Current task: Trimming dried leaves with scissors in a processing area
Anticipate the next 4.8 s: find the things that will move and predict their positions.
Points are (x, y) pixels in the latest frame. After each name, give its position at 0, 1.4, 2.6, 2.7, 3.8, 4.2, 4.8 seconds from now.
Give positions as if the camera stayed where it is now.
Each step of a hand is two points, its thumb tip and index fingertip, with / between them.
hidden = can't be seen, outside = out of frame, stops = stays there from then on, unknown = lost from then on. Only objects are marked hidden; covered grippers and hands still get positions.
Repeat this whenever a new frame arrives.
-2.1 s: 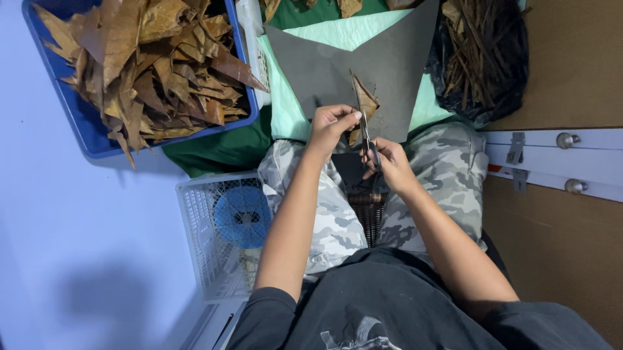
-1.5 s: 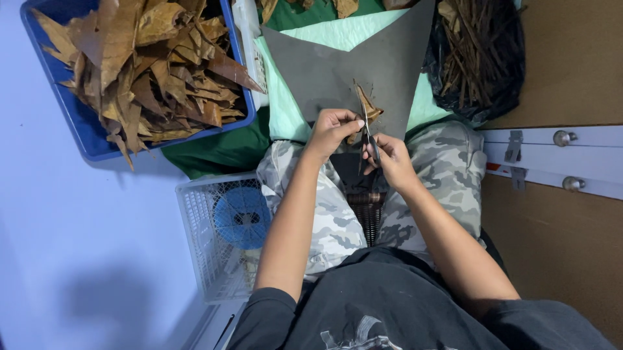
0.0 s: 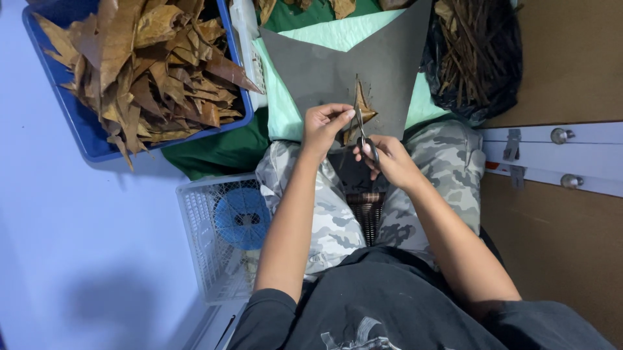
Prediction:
black-handled scissors: (363, 134) (360, 124) (358, 120) (357, 119) (344, 85) (339, 76) (351, 89)
small folded dried leaf: (363, 109) (364, 110) (368, 107) (368, 107) (350, 114) (343, 116) (342, 98)
left hand: (355, 112)/(353, 107) (355, 111)/(354, 110) (354, 109)/(353, 108) (354, 108)/(352, 107) (330, 104)/(331, 101) (330, 100)/(328, 101) (338, 113)/(329, 92)
right hand: (359, 142)/(362, 158) (358, 134)/(358, 146) (354, 125)/(356, 135) (354, 125)/(355, 137) (348, 101)/(360, 89) (350, 101)/(353, 91) (362, 107)/(348, 88)

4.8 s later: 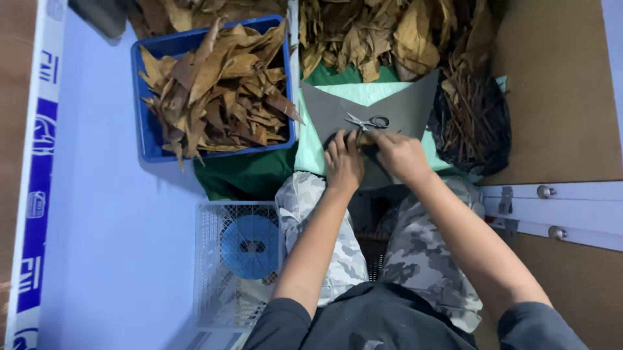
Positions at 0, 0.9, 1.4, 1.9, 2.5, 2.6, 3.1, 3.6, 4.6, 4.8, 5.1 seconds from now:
broad oval dried leaf: hidden hidden hidden hidden hidden hidden hidden hidden (367, 95) (360, 114) (352, 112)
left hand: (359, 153)/(353, 134) (354, 150)/(353, 145) (357, 159)/(358, 152) (362, 154)/(361, 154) (365, 155)/(361, 135) (363, 151)/(362, 134) (359, 147)/(356, 127) (366, 145)/(359, 128) (366, 148)/(362, 130) (366, 141)/(363, 131) (371, 123)/(366, 124)
right hand: (380, 149)/(370, 132) (223, 99)/(186, 72) (369, 157)/(351, 136) (371, 158)/(366, 147) (460, 114)/(460, 98) (469, 117)/(466, 105) outside outside (393, 120)/(384, 96) (387, 139)/(380, 116) (383, 141)/(374, 117)

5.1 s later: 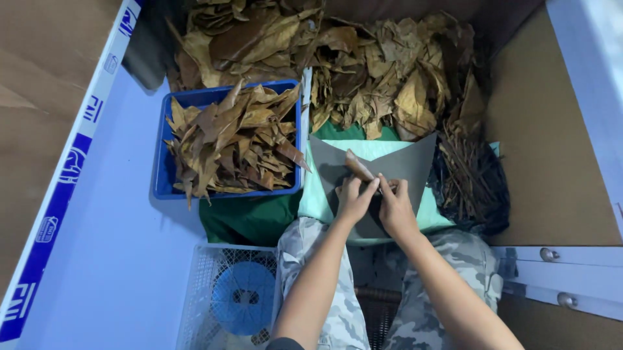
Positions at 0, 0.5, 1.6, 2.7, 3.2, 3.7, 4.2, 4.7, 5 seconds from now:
black-handled scissors: (387, 191) (387, 191) hidden (390, 200) (391, 193) (394, 191) (389, 205) (386, 202) (386, 200)
broad oval dried leaf: (359, 167) (360, 165) (364, 168) (364, 175) (367, 176) (362, 173) (343, 176) (343, 181) (342, 182)
left hand: (377, 179)/(372, 179) (356, 179)/(350, 175) (350, 188)/(359, 182) (366, 199)/(368, 194) (374, 210)/(381, 208) (379, 208)/(380, 210) (381, 189)/(378, 189) stops
right hand: (388, 197)/(380, 173) (368, 209)/(367, 183) (384, 167)/(380, 170) (392, 214)/(397, 195) (390, 208)/(399, 192) (395, 201)/(400, 187) (383, 211)/(388, 206) (383, 204)/(383, 203) (383, 203)/(382, 202)

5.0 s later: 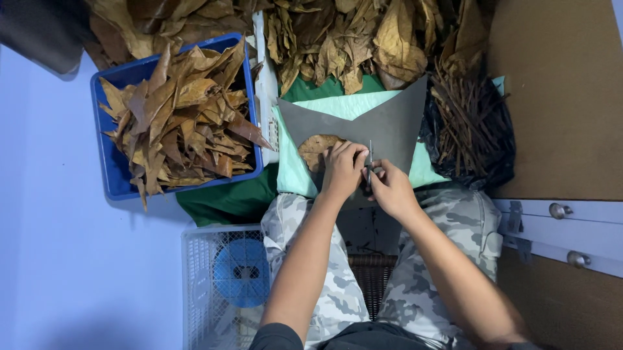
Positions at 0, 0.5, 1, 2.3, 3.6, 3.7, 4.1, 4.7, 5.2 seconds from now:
black-handled scissors: (370, 167) (369, 166) (373, 156) (365, 158) (366, 152) (364, 149) (372, 151) (370, 168) (362, 174)
broad oval dried leaf: (319, 152) (318, 153) (317, 147) (330, 134) (340, 135) (330, 140) (345, 130) (344, 128) (342, 125)
left hand: (367, 152)/(365, 152) (365, 151)/(365, 152) (362, 155)/(362, 156) (347, 162)/(352, 153) (349, 166)/(335, 158) (349, 167)/(339, 159) (346, 162)/(341, 155) (353, 164)/(347, 144) (350, 158)/(346, 138)
right hand: (366, 172)/(367, 169) (366, 171)/(365, 169) (372, 167)/(380, 158) (432, 126)/(430, 127) (363, 168)/(368, 153) (365, 169)/(372, 156) (378, 171)/(379, 158) (373, 182)/(372, 165) (361, 182)/(357, 184)

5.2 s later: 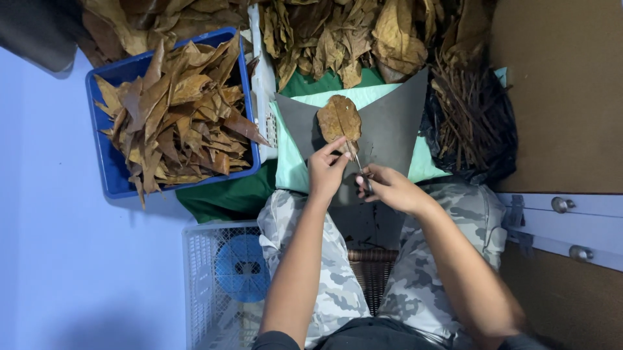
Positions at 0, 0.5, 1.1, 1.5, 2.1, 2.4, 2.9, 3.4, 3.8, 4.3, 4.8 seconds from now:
broad oval dried leaf: (340, 121) (342, 118) (339, 118) (345, 118) (340, 113) (339, 111) (338, 113) (347, 112) (352, 112) (347, 110) (343, 111)
right hand: (359, 178)/(356, 180) (358, 181)/(357, 183) (358, 177)/(357, 181) (358, 173)/(357, 177) (352, 177)/(349, 170) (355, 177)/(351, 168) (352, 180)/(351, 169) (354, 172)/(353, 169) (354, 171)/(352, 166) (354, 172)/(350, 161) (355, 172)/(350, 160)

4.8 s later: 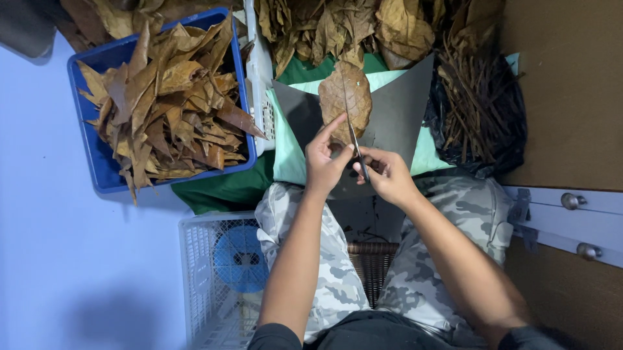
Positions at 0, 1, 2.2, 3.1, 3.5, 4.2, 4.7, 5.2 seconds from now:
broad oval dried leaf: (345, 99) (342, 105) (352, 105) (349, 103) (343, 106) (358, 120) stops
left hand: (354, 146)/(344, 113) (349, 139)/(342, 118) (354, 143)/(348, 118) (354, 140)/(346, 114) (346, 134)/(341, 120) (357, 146)/(353, 115) stops

